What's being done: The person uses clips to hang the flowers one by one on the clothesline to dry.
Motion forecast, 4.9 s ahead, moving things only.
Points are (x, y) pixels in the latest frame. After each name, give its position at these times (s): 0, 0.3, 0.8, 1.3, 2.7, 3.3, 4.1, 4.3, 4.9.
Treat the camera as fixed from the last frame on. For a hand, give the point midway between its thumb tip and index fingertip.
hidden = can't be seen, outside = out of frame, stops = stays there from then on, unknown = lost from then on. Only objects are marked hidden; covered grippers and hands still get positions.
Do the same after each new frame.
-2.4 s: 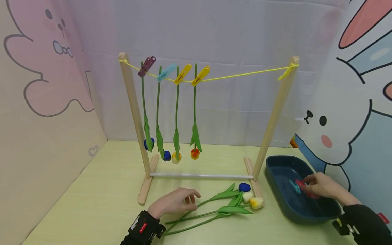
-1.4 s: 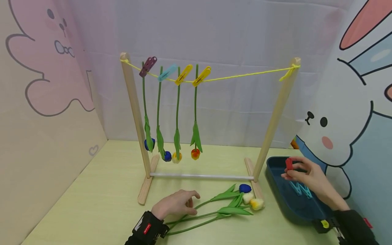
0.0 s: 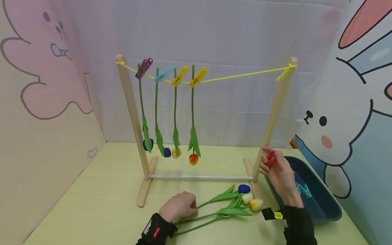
red clothespin: (271, 159) (271, 160) (280, 161) (280, 163) (288, 162) (287, 162) (285, 162) stops
blue tulip: (211, 201) (211, 201) (211, 201) (212, 191) (210, 169) (205, 165) (197, 170) (191, 163) (201, 139)
left hand: (196, 213) (195, 213) (195, 212) (193, 198) (188, 169) (184, 164) (179, 161) (181, 157) (198, 141)
right hand: (269, 151) (272, 151) (282, 154) (282, 154) (293, 154) (292, 154) (289, 154) stops

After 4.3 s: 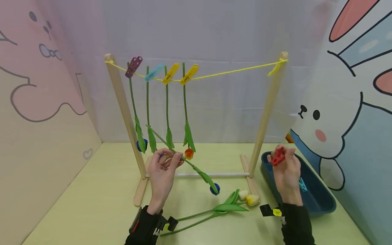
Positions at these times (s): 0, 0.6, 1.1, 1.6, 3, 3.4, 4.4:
red clothespin: (278, 157) (277, 156) (274, 150) (265, 133) (228, 75) (222, 70) (212, 71)
blue tulip: (186, 161) (195, 137) (200, 132) (202, 124) (204, 115) stops
left hand: (175, 156) (193, 138) (200, 130) (202, 121) (202, 112) stops
right hand: (283, 148) (282, 147) (278, 143) (267, 126) (226, 68) (221, 59) (212, 57)

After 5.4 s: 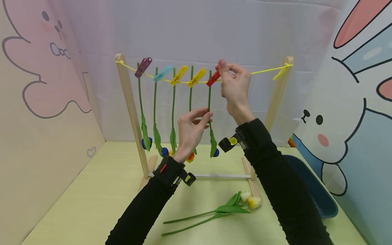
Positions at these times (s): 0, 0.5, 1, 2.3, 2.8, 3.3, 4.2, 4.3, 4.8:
light blue clothespin: hidden hidden hidden (293, 187) (293, 187) (292, 189) (288, 166) (290, 164) (269, 162)
left hand: (211, 112) (209, 113) (207, 138) (204, 206) stops
right hand: (216, 65) (217, 65) (244, 98) (286, 177) (284, 182) (281, 184) (283, 164) (284, 159) (263, 156)

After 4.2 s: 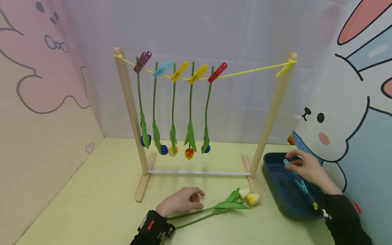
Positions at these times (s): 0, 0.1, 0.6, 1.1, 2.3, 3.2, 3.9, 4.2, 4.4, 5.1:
light blue clothespin: (288, 164) (290, 162) (270, 160) (266, 161) (273, 161) (277, 159) stops
yellow and white tulip: (213, 208) (213, 208) (213, 208) (213, 208) (212, 208) (211, 198) (209, 184) (208, 176) (209, 171) (200, 154)
left hand: (203, 203) (204, 203) (203, 203) (202, 210) (199, 214) (199, 202) (194, 188) (193, 178) (193, 175) (185, 165)
right hand: (284, 162) (285, 157) (264, 154) (258, 156) (270, 154) (272, 151) stops

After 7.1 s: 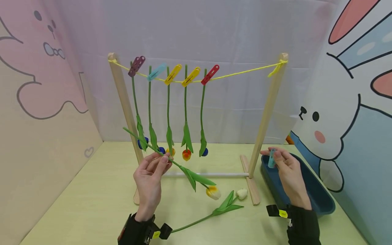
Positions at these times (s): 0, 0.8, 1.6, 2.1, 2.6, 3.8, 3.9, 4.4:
light blue clothespin: (272, 159) (271, 147) (270, 112) (263, 91) (251, 77) (235, 71) stops
yellow and white tulip: (176, 163) (191, 155) (212, 136) (223, 125) (227, 118) (226, 115) stops
left hand: (164, 158) (186, 153) (211, 131) (219, 121) (226, 112) (228, 106) stops
right hand: (270, 150) (274, 140) (273, 109) (265, 86) (256, 69) (240, 58) (239, 59) (237, 59)

